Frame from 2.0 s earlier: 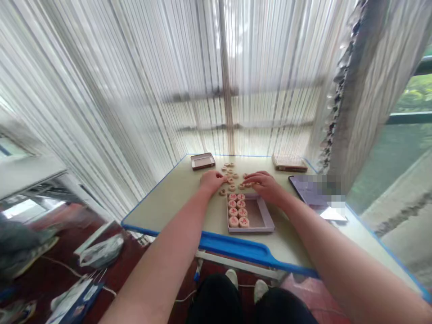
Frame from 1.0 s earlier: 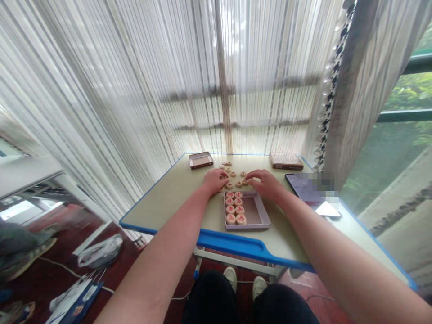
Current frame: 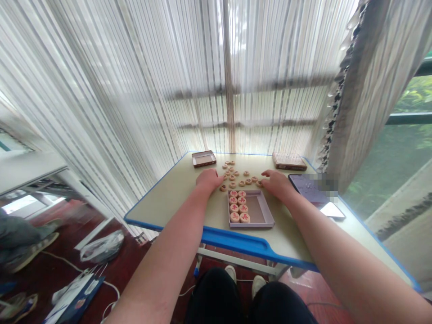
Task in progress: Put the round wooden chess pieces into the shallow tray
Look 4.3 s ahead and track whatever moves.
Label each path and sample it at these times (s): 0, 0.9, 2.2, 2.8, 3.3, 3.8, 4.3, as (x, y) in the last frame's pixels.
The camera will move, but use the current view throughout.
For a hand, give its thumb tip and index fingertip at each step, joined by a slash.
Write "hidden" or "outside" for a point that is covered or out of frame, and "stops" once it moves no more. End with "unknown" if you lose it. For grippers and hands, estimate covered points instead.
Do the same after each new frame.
round wooden chess piece: (259, 184) (259, 184) (259, 184) (260, 185) (261, 187) (263, 186) (252, 200)
left hand: (224, 178)/(217, 179) (222, 175)/(223, 172) (217, 175)/(221, 174) (220, 174)/(221, 173) (220, 171)/(220, 172) (222, 172)/(220, 170) (223, 174)/(222, 173)
right hand: (264, 181)/(262, 176) (261, 180)/(259, 177) (266, 179)/(262, 176) (260, 184)/(259, 183) (260, 186)/(261, 181) (262, 187)/(264, 185) (255, 204)/(249, 198)

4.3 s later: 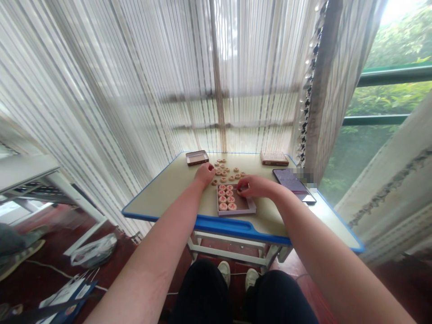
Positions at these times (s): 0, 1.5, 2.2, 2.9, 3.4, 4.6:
round wooden chess piece: (237, 176) (237, 176) (243, 176) (245, 176) (246, 177) (248, 174)
right hand: (242, 194)/(238, 189) (242, 186)/(243, 183) (246, 179)/(245, 179) (242, 191)/(241, 189) (245, 180)/(245, 178) (247, 177)/(249, 173)

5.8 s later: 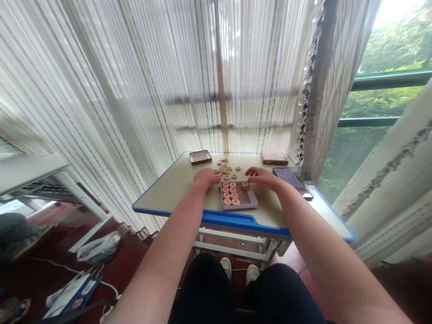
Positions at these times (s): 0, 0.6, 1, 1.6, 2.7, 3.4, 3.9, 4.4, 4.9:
round wooden chess piece: (218, 180) (218, 179) (220, 172) (233, 172) (234, 170) (241, 174) (246, 194) stops
left hand: (221, 175)/(213, 176) (221, 176)/(212, 176) (223, 172)/(221, 170) (236, 176)/(235, 168) (232, 168)/(232, 167) (229, 166)/(227, 166) (226, 169)/(222, 168) stops
right hand: (248, 180)/(246, 176) (250, 178)/(246, 175) (248, 177)/(246, 174) (237, 172)/(239, 176) (237, 175)/(238, 168) (242, 177)/(242, 173) (248, 200)/(248, 197) stops

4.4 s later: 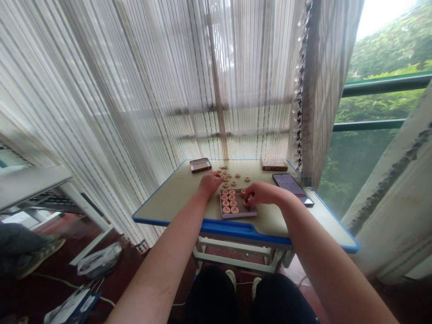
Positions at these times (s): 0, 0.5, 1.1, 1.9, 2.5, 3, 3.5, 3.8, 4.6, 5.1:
round wooden chess piece: hidden hidden hidden hidden hidden hidden hidden (223, 179) (221, 178) (231, 174)
left hand: (224, 176)/(220, 178) (223, 176)/(220, 178) (224, 176)/(221, 180) (223, 176)/(221, 179) (219, 179)/(224, 172) (216, 179)/(221, 175) (224, 171)/(228, 179) (224, 178)/(224, 178) (222, 180)/(221, 178) (231, 177)/(229, 171)
right hand: (247, 205)/(246, 202) (248, 204)/(246, 203) (248, 200)/(247, 200) (247, 199)/(245, 196) (253, 178)/(248, 176) (249, 181)/(245, 180) (251, 181)/(244, 180) (250, 181)/(244, 180) (248, 181)/(244, 182) (238, 177)/(237, 174)

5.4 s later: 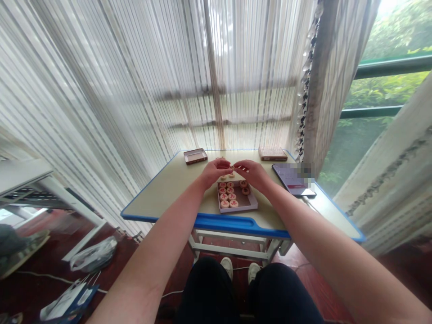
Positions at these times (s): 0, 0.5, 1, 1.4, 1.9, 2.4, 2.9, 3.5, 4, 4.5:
round wooden chess piece: (232, 167) (234, 165) (247, 170) (245, 186) stops
round wooden chess piece: hidden hidden hidden hidden hidden hidden (214, 171) (215, 166) (234, 167) (236, 167)
left hand: (233, 171)/(231, 164) (233, 170)/(232, 163) (214, 163)/(214, 159) (208, 165)/(208, 164) (209, 165)/(210, 167) (209, 166)/(211, 168) (212, 174)/(214, 168) (218, 170)/(217, 161) (235, 173)/(231, 163) (237, 174)/(232, 165)
right hand: (236, 169)/(233, 167) (237, 167)/(236, 165) (246, 171)/(245, 162) (249, 190)/(245, 184) (248, 192)/(247, 189) (248, 191)/(246, 189) (254, 181)/(247, 181) (251, 176)/(248, 174) (243, 168)/(241, 165) (240, 170)/(239, 167)

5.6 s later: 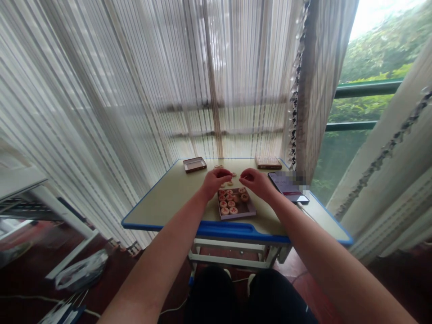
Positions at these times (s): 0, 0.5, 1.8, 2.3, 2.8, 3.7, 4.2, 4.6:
round wooden chess piece: (240, 179) (237, 198) (241, 203) (242, 206) stops
left hand: (232, 178)/(230, 174) (217, 177)/(217, 177) (215, 177)/(212, 175) (215, 176)/(208, 171) (215, 176)/(207, 170) (216, 177)/(211, 174) stops
right hand: (240, 180)/(240, 179) (238, 200)/(236, 198) (244, 208)/(240, 205) (242, 209)/(240, 206) (245, 204)/(241, 200) (243, 200)/(243, 196) (242, 190)/(241, 189) (242, 196)/(239, 195)

